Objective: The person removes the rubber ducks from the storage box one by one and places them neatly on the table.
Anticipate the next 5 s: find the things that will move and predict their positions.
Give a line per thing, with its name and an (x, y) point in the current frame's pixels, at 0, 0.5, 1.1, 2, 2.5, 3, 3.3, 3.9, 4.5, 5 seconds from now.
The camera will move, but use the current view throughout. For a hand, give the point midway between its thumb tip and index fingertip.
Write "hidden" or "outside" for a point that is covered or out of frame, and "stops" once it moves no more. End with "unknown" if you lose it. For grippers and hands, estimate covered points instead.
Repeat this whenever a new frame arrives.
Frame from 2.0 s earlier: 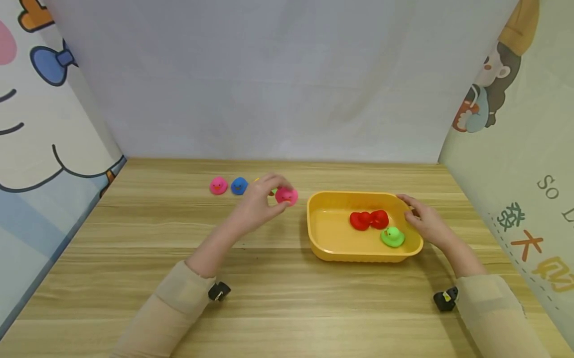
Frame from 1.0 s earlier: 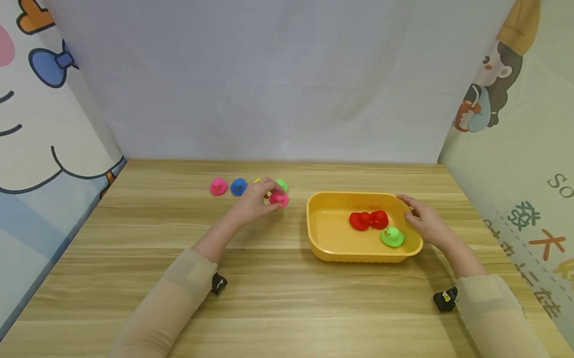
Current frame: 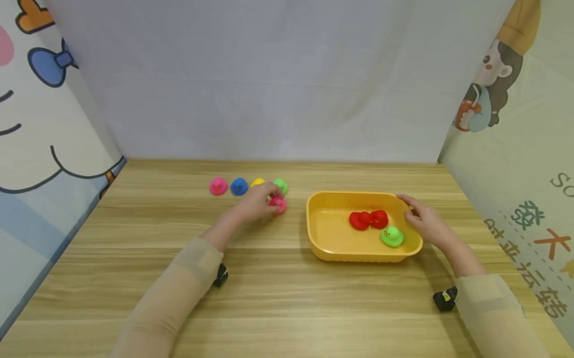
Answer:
left hand: (279, 203) (279, 205) (279, 202) (284, 196) (295, 194) (311, 195) (322, 196) (340, 203) (354, 212) (358, 214)

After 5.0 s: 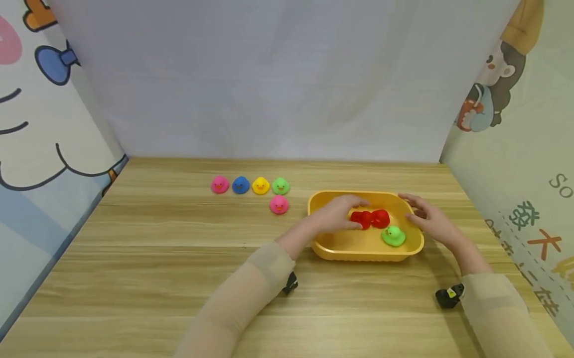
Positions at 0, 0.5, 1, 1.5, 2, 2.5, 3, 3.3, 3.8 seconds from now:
red rubber duck: (361, 220) (361, 220) (360, 221) (359, 226) (356, 228) (353, 228) (349, 225) (346, 223) (341, 217)
left hand: (358, 213) (360, 216) (359, 218) (359, 226) (356, 227) (352, 225) (348, 222) (346, 219) (342, 214)

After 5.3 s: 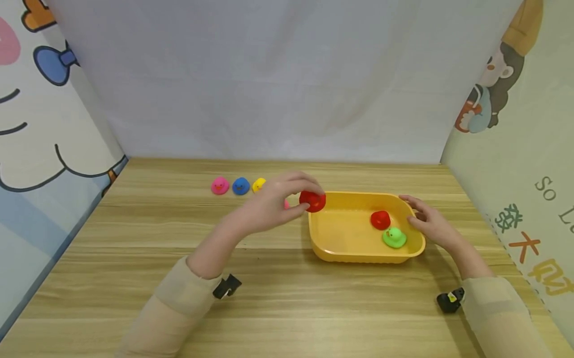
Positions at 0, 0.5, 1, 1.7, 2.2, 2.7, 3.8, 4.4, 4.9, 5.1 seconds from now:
red rubber duck: (312, 200) (292, 195) (266, 190) (256, 189) (255, 192) (257, 197) (259, 202) stops
left hand: (311, 200) (290, 197) (267, 189) (255, 189) (254, 191) (256, 195) (259, 200) (256, 196) (258, 192) (260, 189)

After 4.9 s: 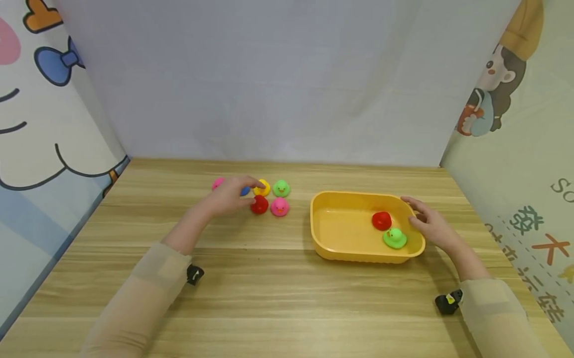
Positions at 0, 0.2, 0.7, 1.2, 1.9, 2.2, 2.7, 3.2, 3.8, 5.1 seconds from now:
left hand: (258, 194) (261, 191) (273, 188) (288, 186) (320, 192) (335, 197) (357, 206) (367, 211) (372, 216) (372, 223)

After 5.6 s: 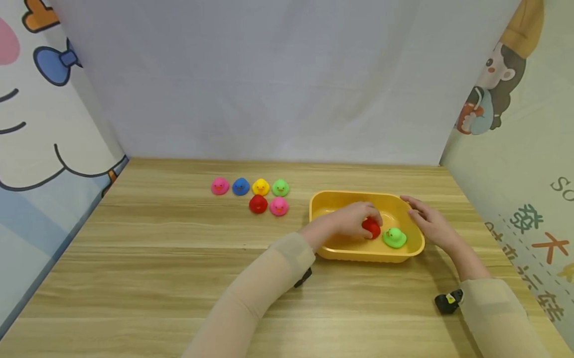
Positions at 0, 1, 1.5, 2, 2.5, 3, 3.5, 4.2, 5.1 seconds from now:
red rubber duck: (371, 228) (368, 228) (365, 227) (363, 222) (359, 214) (349, 207) (337, 203) (310, 195) (276, 185)
left hand: (368, 228) (366, 227) (363, 226) (361, 221) (357, 212) (347, 207) (333, 202) (308, 197) (272, 189)

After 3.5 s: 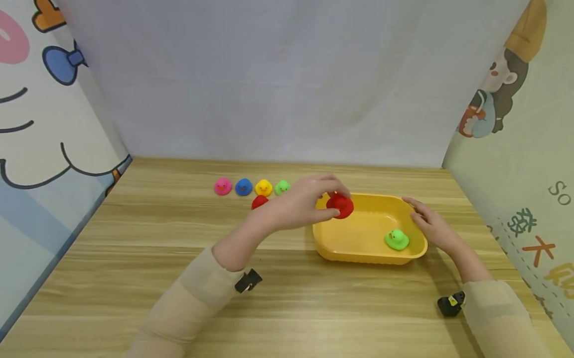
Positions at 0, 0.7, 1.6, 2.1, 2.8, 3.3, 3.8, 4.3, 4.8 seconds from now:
red rubber duck: (340, 206) (314, 197) (280, 187) (259, 186) (240, 191) (235, 195) (239, 200) (240, 204) (240, 205)
left hand: (336, 205) (312, 200) (276, 191) (257, 192) (241, 194) (237, 197) (241, 199) (243, 204) (243, 204)

